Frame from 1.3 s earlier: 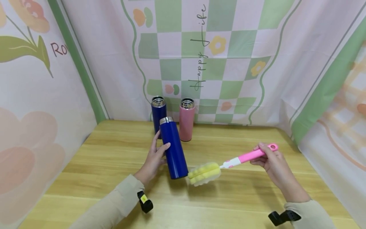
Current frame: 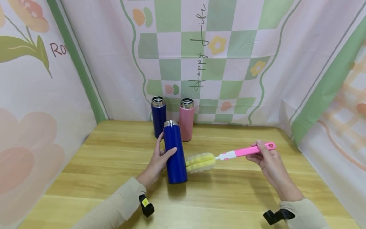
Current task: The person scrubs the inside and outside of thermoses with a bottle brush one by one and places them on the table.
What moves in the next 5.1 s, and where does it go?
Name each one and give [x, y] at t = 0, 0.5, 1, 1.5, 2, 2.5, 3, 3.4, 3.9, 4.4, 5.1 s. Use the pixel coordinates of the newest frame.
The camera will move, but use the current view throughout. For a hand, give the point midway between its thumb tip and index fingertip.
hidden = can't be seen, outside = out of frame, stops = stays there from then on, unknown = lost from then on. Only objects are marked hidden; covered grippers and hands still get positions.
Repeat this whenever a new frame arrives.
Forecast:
pink-handled yellow sponge bottle brush: [230, 155] [232, 147] [233, 141] [234, 144] [234, 153] [234, 162] [230, 168] [223, 171] [216, 171] [223, 169] [223, 169]
right hand: [262, 145] [265, 142] [268, 139] [269, 139] [268, 144] [266, 149] [262, 153] [255, 154] [247, 158] [254, 155] [255, 155]

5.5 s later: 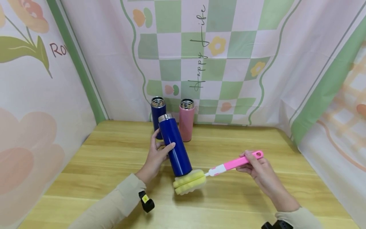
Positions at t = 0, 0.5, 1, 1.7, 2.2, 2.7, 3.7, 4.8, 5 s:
blue thermos: [175, 146] [175, 146] [177, 146] [183, 145] [192, 140] [201, 135] [211, 128] [214, 123] [214, 123]
pink-handled yellow sponge bottle brush: [218, 170] [218, 169] [227, 167] [229, 169] [232, 169] [242, 168] [250, 166] [255, 161] [257, 159]
left hand: [174, 135] [175, 134] [176, 135] [184, 136] [197, 134] [208, 132] [217, 126] [219, 122] [219, 122]
right hand: [250, 156] [248, 155] [258, 154] [259, 157] [262, 157] [272, 156] [281, 156] [286, 154] [288, 154]

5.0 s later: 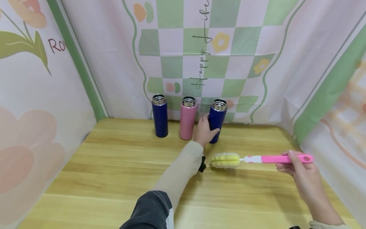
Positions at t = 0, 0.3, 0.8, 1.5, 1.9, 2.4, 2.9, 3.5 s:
pink-handled yellow sponge bottle brush: [260, 159] [263, 157] [263, 147] [260, 145] [261, 146] [257, 152] [255, 160] [252, 163]
left hand: [221, 120] [221, 121] [220, 124] [215, 133] [207, 138] [196, 145] [194, 154] [186, 155]
right hand: [292, 154] [294, 154] [289, 150] [280, 151] [278, 154] [276, 163] [272, 172] [268, 174]

